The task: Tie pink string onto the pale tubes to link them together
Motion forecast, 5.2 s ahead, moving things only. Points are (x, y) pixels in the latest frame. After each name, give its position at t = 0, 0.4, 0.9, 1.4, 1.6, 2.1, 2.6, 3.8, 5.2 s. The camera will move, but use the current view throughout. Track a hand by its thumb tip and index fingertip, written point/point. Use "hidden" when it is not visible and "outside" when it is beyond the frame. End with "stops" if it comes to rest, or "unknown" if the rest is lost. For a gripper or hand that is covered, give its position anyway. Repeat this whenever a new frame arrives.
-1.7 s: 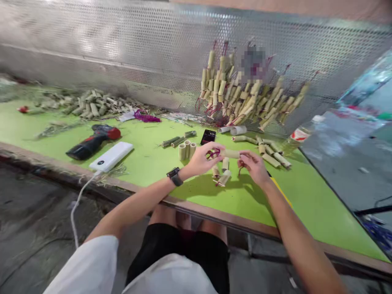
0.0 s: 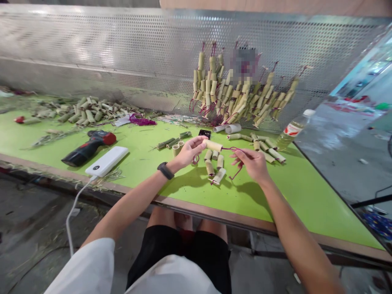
pale bamboo tube: (213, 145) (211, 141) (213, 151) (210, 158) (212, 156) (212, 155) (211, 161) (210, 162) hidden
pink string: (230, 149) (233, 145) (235, 158) (234, 164) (225, 162) (228, 156) (232, 163) (230, 162) (227, 163)
left hand: (207, 144)/(208, 140) (205, 140)/(205, 137) (208, 148)/(208, 145) (209, 156)/(207, 152) (210, 151)/(208, 150) (211, 149)/(209, 148) (205, 166)/(206, 161) (182, 139)/(180, 149) (237, 164)/(233, 162)
right hand: (234, 152)/(231, 153) (250, 141)/(241, 147) (244, 157)/(246, 165) (239, 156)/(235, 153) (224, 165)/(223, 165) (235, 148)/(240, 159) (237, 159)/(244, 165) (238, 158)/(246, 164) (225, 161)/(229, 168)

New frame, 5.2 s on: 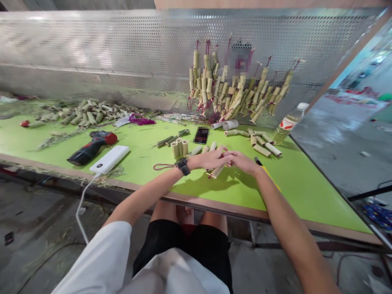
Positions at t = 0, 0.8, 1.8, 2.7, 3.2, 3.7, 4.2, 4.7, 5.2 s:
pink string: (224, 157) (227, 152) (225, 150) (220, 149) (226, 148) (223, 152) (222, 154) (225, 151) (225, 152)
left hand: (233, 157)/(229, 155) (227, 156)/(223, 159) (226, 153)/(220, 157) (226, 153)/(223, 159) (226, 152)/(223, 160) (225, 146)/(225, 146) (221, 142)/(222, 149) (224, 148)/(222, 146) (208, 127)/(205, 132)
right hand: (222, 155)/(226, 161) (228, 149)/(232, 158) (227, 148)/(230, 150) (220, 152)/(216, 150) (231, 142)/(228, 145) (223, 145)/(223, 151) (220, 150)/(220, 157) (228, 144)/(223, 142) (239, 136)/(235, 137)

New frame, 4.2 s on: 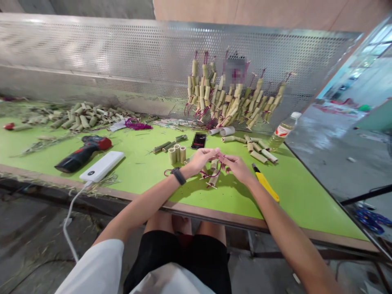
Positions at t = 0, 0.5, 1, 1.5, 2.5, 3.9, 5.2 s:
left hand: (220, 150)/(220, 157) (223, 155)/(220, 154) (207, 135)/(203, 140) (225, 156)/(222, 160) (226, 161)/(224, 162) (226, 161)/(224, 164) (226, 155)/(223, 162)
right hand: (218, 157)/(218, 164) (227, 152)/(221, 150) (237, 144)/(233, 145) (222, 154)/(214, 149) (225, 159)/(220, 156) (223, 158)/(220, 158) (221, 155)/(218, 157)

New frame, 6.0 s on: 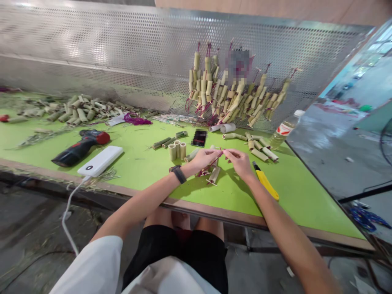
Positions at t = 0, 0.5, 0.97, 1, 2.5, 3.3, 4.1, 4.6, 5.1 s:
pale bamboo tube: hidden hidden hidden hidden (190, 168) (191, 165) (219, 154) (243, 163) (246, 170)
pink string: (220, 153) (221, 153) (218, 156) (218, 156) (228, 154) (224, 155) (238, 154) (258, 162) (262, 169)
left hand: (224, 151)/(222, 157) (227, 153)/(222, 162) (229, 156)/(215, 164) (229, 156)/(216, 164) (180, 170)/(178, 172) (183, 154)/(180, 155) (227, 135)/(222, 140) (233, 158)/(240, 147) (233, 163)/(239, 165)
right hand: (223, 151)/(221, 152) (222, 152)/(220, 154) (221, 154)/(217, 154) (221, 154)/(218, 154) (245, 139)/(245, 144) (244, 140)/(244, 145) (270, 137)/(268, 144) (309, 140)/(298, 140) (291, 138)/(284, 141)

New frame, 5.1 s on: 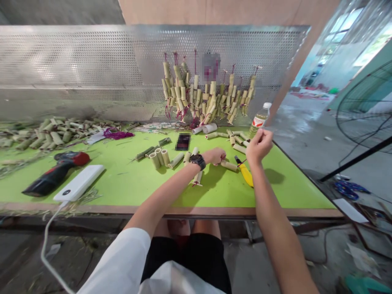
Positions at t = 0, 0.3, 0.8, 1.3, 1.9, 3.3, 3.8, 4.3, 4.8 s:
pale bamboo tube: (229, 166) (226, 163) (218, 161) hidden hidden hidden hidden hidden hidden
pink string: (243, 163) (229, 144) (218, 147) (210, 149) (208, 150) (208, 147) (208, 153) (209, 155) (211, 155)
left hand: (217, 161)/(223, 162) (218, 155)/(221, 156) (212, 149)/(214, 153) (210, 146)/(211, 145) (206, 143)/(209, 142) (201, 138)/(203, 138) (202, 149)/(198, 145) (202, 141)/(201, 145) (210, 153)/(211, 155)
right hand: (260, 129)/(256, 133) (231, 138)/(232, 143) (217, 144)/(217, 149) (212, 150)/(212, 156) (210, 156)/(209, 161) (216, 150)/(216, 155) stops

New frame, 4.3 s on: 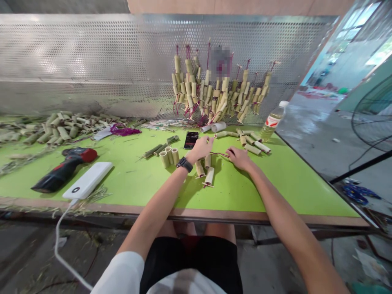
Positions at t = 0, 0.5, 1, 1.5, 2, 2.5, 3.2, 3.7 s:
left hand: (213, 140)/(212, 145) (222, 153)/(223, 155) (222, 160)/(225, 163) (224, 162)/(220, 164) (224, 155)/(214, 157) (216, 140)/(211, 143) (219, 148)/(216, 150) (219, 148)/(215, 151)
right hand: (227, 151)/(226, 154) (225, 151)/(224, 155) (225, 150)/(224, 155) (225, 150)/(225, 154) (224, 151)/(224, 155) (231, 150)/(230, 154) (225, 142)/(225, 147) (224, 143)/(222, 148)

